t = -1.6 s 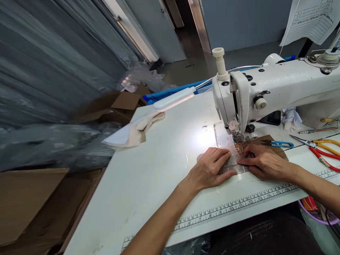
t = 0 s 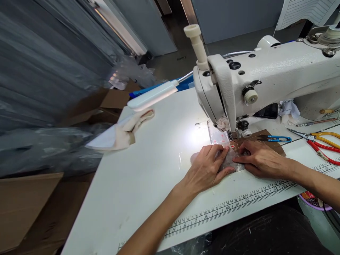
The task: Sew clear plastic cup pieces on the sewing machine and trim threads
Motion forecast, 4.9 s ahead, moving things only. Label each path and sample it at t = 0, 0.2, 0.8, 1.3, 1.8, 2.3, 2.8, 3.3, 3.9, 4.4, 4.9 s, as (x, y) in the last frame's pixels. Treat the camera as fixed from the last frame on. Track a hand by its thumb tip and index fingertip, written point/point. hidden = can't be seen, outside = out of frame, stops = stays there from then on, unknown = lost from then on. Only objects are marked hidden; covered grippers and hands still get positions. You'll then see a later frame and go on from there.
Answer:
translucent plastic cup piece: (225, 147) (225, 146) (223, 142) (223, 141) (223, 141) (223, 140) (223, 140) (221, 140) stops
left hand: (235, 169)/(230, 149) (234, 165)/(231, 148) (228, 150)/(227, 139) (226, 148)/(228, 137) (227, 149)/(229, 137) (227, 150)/(228, 137) (228, 150)/(228, 138) (225, 159)/(230, 158) (225, 162)/(230, 159) (224, 156)/(227, 159) unknown
right hand: (242, 164)/(231, 161) (242, 163)/(232, 161) (240, 153)/(227, 152) (238, 152)/(227, 150) (239, 152)/(228, 150) (239, 152)/(228, 150) (238, 152)/(228, 150) (240, 152)/(227, 149) stops

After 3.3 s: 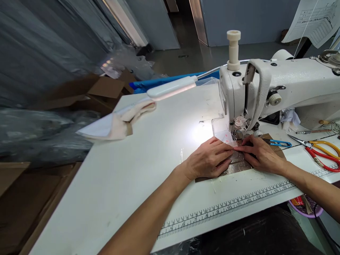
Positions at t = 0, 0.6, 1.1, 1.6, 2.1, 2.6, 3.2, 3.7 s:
translucent plastic cup piece: (226, 140) (226, 140) (226, 140) (225, 139) (224, 135) (222, 132) (219, 128) (219, 126)
right hand: (244, 153)/(231, 149) (243, 153)/(232, 150) (243, 154)/(232, 150) (245, 154)/(232, 150) (241, 150)/(232, 145) (241, 151)/(233, 147) (245, 137)/(240, 142) (266, 140)/(259, 135)

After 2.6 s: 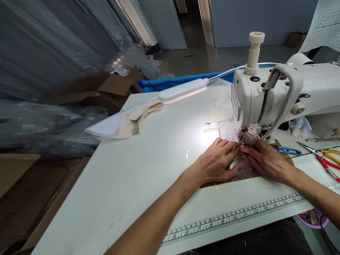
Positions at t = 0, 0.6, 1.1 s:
left hand: (238, 165)/(240, 152) (239, 160)/(238, 145) (241, 158)/(238, 142)
right hand: (249, 156)/(240, 151) (253, 142)/(247, 146) (276, 147)/(268, 140)

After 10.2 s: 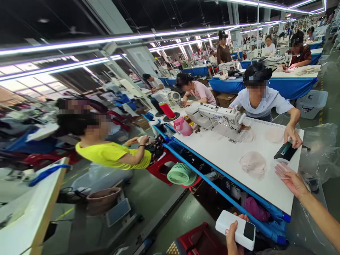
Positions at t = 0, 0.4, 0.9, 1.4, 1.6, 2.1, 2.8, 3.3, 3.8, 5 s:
white power bank: (235, 229) (235, 222) (239, 224) (241, 225) (242, 224) (240, 226) (238, 247) outside outside outside
clear plastic cup piece: (282, 169) (284, 183) (281, 185) (281, 186) (281, 186) (281, 186) (280, 185) (284, 197) hidden hidden
left hand: (235, 218)/(232, 212) (237, 216)/(235, 207) (242, 217)/(238, 209) (244, 217)/(241, 211) (245, 218)/(242, 212) (243, 220)/(239, 211) (239, 239)/(236, 228) unknown
right hand: (280, 171)/(281, 162) (285, 186)/(286, 175) (285, 190)/(285, 178) (285, 190)/(283, 179) (284, 190)/(283, 179) (284, 190)/(284, 179) (284, 189)/(284, 180) (287, 193)/(287, 193) (296, 206)/(295, 202) unknown

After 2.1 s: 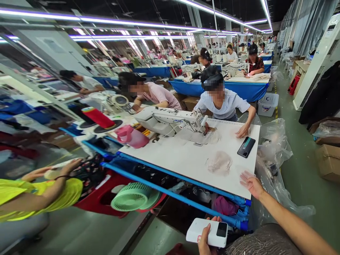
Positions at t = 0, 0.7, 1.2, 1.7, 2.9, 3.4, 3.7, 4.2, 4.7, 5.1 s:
white power bank: (207, 232) outside outside outside outside outside outside (191, 248) (179, 244) (171, 248)
clear plastic cup piece: (246, 179) (246, 178) (248, 189) hidden hidden hidden hidden (219, 185) (211, 201) (205, 207)
left hand: (209, 224)/(207, 217) (204, 247)/(203, 236) unknown
right hand: (246, 182)/(246, 173) (246, 181)/(246, 173) (247, 184)/(248, 183) (252, 193)/(252, 189) unknown

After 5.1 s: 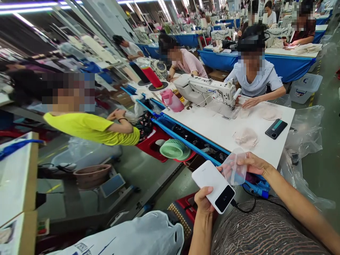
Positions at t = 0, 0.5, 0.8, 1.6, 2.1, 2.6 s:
white power bank: (213, 186) (213, 188) (216, 187) (223, 192) (221, 194) (218, 195)
left hand: (211, 188)/(215, 166) (211, 190)/(213, 169) (214, 189)/(215, 168) (228, 197)/(227, 177) (224, 198)/(225, 174) (220, 201)/(223, 176)
right hand: (237, 163)/(230, 159) (235, 164)/(230, 161) (234, 163)/(231, 160) (247, 159)/(243, 158) (245, 167)/(243, 162) (244, 167)/(243, 164)

